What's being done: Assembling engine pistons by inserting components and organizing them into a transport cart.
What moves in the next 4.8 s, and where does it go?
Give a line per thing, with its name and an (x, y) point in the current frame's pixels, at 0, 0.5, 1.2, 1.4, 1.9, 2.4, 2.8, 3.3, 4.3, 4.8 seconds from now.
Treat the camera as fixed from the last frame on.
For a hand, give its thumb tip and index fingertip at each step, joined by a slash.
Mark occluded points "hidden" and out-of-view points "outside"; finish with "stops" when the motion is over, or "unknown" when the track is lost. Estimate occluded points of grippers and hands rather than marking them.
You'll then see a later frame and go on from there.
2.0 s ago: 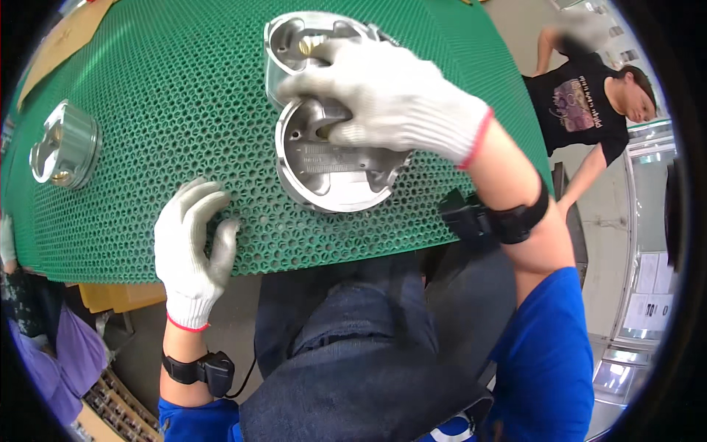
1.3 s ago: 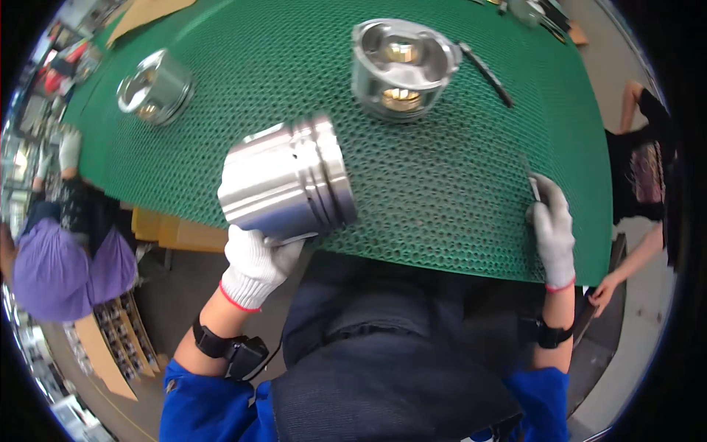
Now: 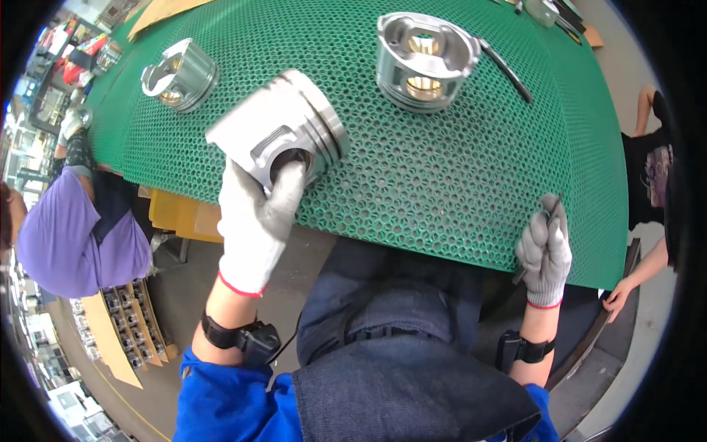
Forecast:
silver piston with brass bushings: (282, 130) (371, 190) (477, 241) (470, 216) (452, 196) (419, 167) (472, 204) (505, 239) (401, 167) (207, 57)
thin metal deburring scraper: (547, 227) (516, 270) (495, 238) (492, 235) (471, 277) (479, 271) (485, 265) (494, 257) (541, 220) (538, 219)
left hand: (296, 161)/(270, 134) (358, 186)/(328, 123) (475, 229)/(508, 187) (481, 181)/(496, 154) (494, 161)/(505, 142) (408, 241)/(331, 123) (463, 182)/(486, 126) (518, 215)/(529, 187) (361, 232)/(385, 193) (346, 64)/(372, 12)
right hand: (560, 220)/(541, 192) (517, 282)/(508, 261) (504, 255)/(507, 239) (502, 247)/(510, 233) (494, 283)/(493, 275) (491, 310)/(470, 295) (528, 282)/(503, 290) (511, 267)/(511, 268) (541, 220)/(546, 220) (539, 223)/(543, 222)

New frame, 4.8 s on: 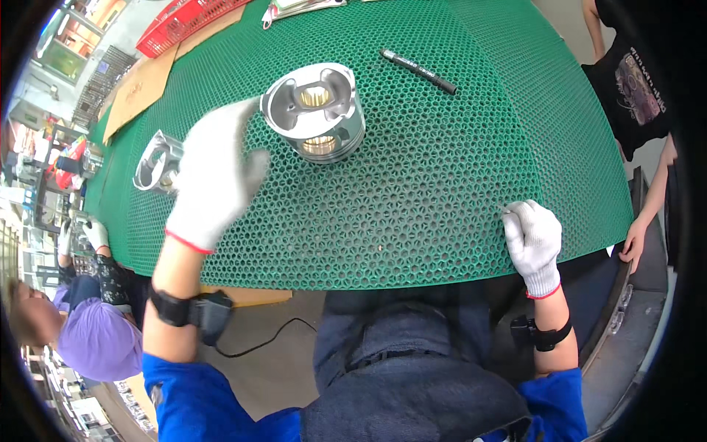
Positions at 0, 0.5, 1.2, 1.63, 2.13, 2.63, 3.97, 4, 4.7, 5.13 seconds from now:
silver piston with brass bushings: (315, 112) (271, 226) (279, 221) (272, 182) (331, 249) (380, 260) (269, 234) (269, 231) (311, 216) (395, 275)
thin metal deburring scraper: (506, 210) hidden hidden hidden hidden (399, 260) hidden hidden hidden (431, 243)
left hand: (258, 148)/(257, 95) (279, 254)/(261, 238) (242, 254)/(246, 224) (269, 212)/(262, 184) (309, 243)/(282, 202) (375, 252)/(385, 204) (224, 270)/(200, 220) (223, 270)/(201, 220) (312, 225)/(304, 162) (386, 271)/(407, 224)
right hand: (504, 215)/(509, 212) (513, 216)/(513, 211) (520, 209)/(521, 204) (511, 208)/(513, 202) (467, 266)/(471, 258) (404, 275)/(412, 269) (289, 403)/(281, 383) (293, 402)/(285, 382) (434, 334)/(381, 304) (446, 266)/(433, 249)

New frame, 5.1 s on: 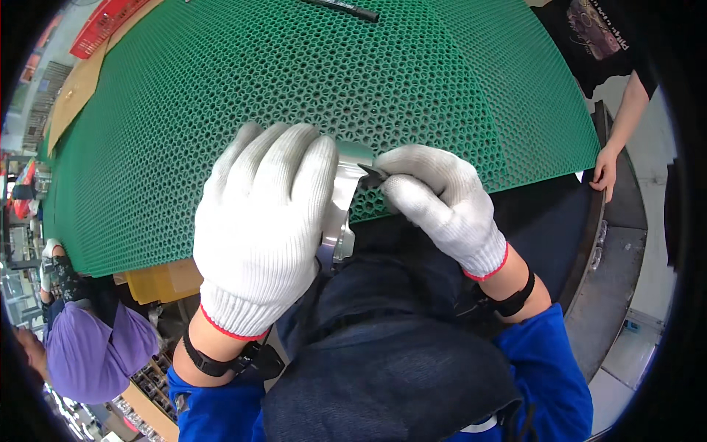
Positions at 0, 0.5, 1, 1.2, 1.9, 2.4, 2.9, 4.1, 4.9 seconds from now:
silver piston with brass bushings: (329, 204) (312, 159) (220, 180) (199, 186) hidden hidden hidden hidden hidden
silver piston with brass bushings: hidden hidden hidden hidden (529, 348) (529, 348) (525, 334) (472, 315) (504, 326)
silver piston with brass bushings: hidden hidden hidden hidden (541, 320) (541, 320) (541, 320) (532, 309) (562, 312)
thin metal deburring scraper: (373, 172) (354, 189) (431, 40) stops
left hand: (318, 202)/(326, 136) (327, 108)/(331, 78) (195, 227)/(165, 180) (227, 286)/(207, 242) (589, 183)/(589, 189) (358, 137)/(428, 122) (407, 160)/(413, 107) (412, 171)/(411, 109) (439, 197)/(457, 146)
right hand: (389, 186)/(371, 172) (380, 194)/(367, 176) (478, 125)/(446, 56) unknown

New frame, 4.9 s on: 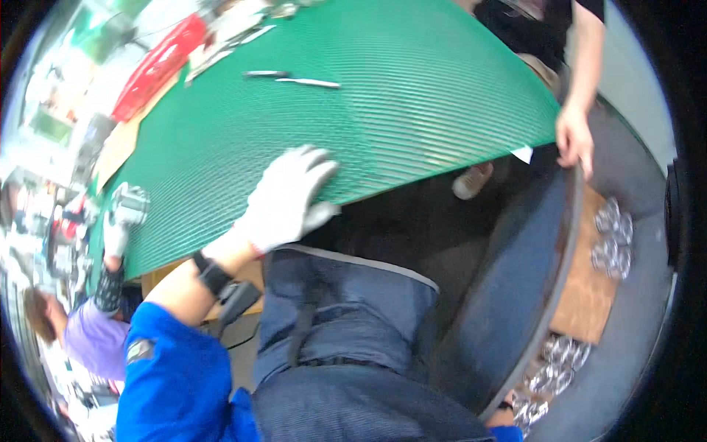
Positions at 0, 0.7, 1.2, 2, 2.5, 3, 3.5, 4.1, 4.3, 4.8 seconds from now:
silver piston with brass bushings: (465, 343) (441, 385) (174, 200) (162, 219) (178, 255) (147, 236) (145, 233) (161, 225) (164, 229) (169, 214)
silver piston with brass bushings: (539, 315) (544, 318) (155, 144) (164, 152) stops
thin metal deburring scraper: (309, 82) (309, 82) (309, 82) (312, 135) (315, 178) (328, 184) (361, 170) (264, 220) (235, 217) (241, 217)
left hand: (291, 216)/(287, 170) (105, 293)/(112, 295) (112, 280)/(101, 273) (173, 246)/(156, 225) (193, 268)/(184, 255) (148, 254)/(145, 244) (177, 235)/(172, 226) (191, 229)/(175, 198) (192, 232)/(178, 200) (193, 180)/(195, 160)
right hand: (496, 357)/(502, 355) (507, 410)/(557, 329) (173, 186)/(165, 173) (277, 89)/(265, 82) (259, 187)/(259, 184) (269, 179)/(270, 176) (307, 138)/(303, 123) (221, 226)/(227, 226) (201, 222)/(209, 219) (207, 222)/(216, 212)

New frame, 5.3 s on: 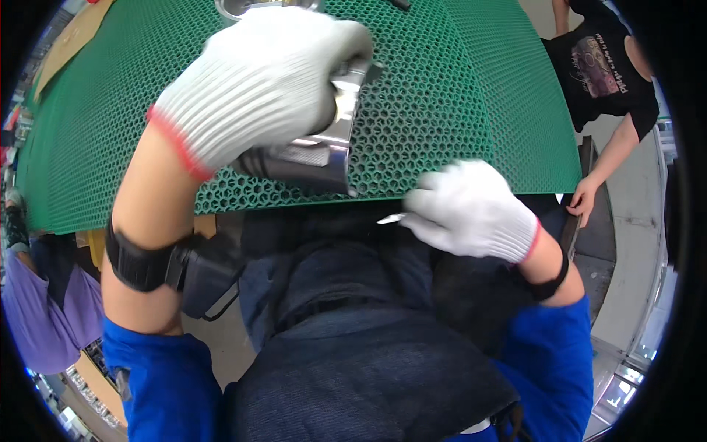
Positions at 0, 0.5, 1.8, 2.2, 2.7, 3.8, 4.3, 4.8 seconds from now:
silver piston with brass bushings: (307, 133) (246, 125) (169, 94) (67, 137) (67, 137) (67, 137) (67, 137) hidden
silver piston with brass bushings: (265, 7) (265, 7) (265, 7) (265, 7) (214, 150) (325, 130) (235, 119) (273, 132)
thin metal deburring scraper: (395, 218) hidden (440, 150) (442, 158) (449, 151) (346, 193) (427, 214) hidden
left hand: (332, 76)/(355, 48) (235, 191)/(168, 133) (149, 92)/(159, 59) (122, 116)/(103, 72) (187, 177)/(153, 129) (350, 84)/(358, 64) (165, 85)/(172, 58) (239, 140)/(217, 87)
right hand: (410, 214)/(431, 205) (406, 246)/(390, 250) (446, 150)/(451, 148) (443, 149)/(448, 146) (448, 149)/(453, 143) (373, 182)/(397, 177) (429, 221)/(435, 214) (425, 248)/(411, 252)

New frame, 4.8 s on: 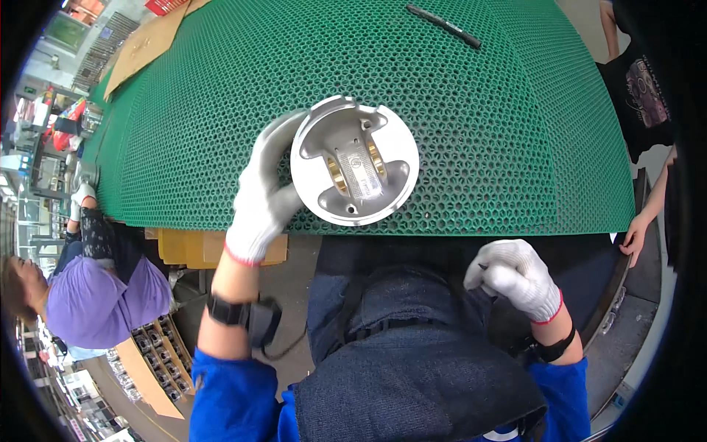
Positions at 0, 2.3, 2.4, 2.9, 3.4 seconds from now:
silver piston with brass bushings: (353, 160) (203, 113) (143, 149) (140, 159) (140, 159)
left hand: (322, 165)/(301, 115) (217, 117)/(206, 101) (160, 142)/(154, 137) (374, 226)/(369, 204) (443, 308)/(469, 287)
right hand: (484, 276)/(470, 279) (581, 319)/(562, 281) (524, 262)/(511, 249) (493, 257)/(487, 248) (609, 398)/(617, 393)

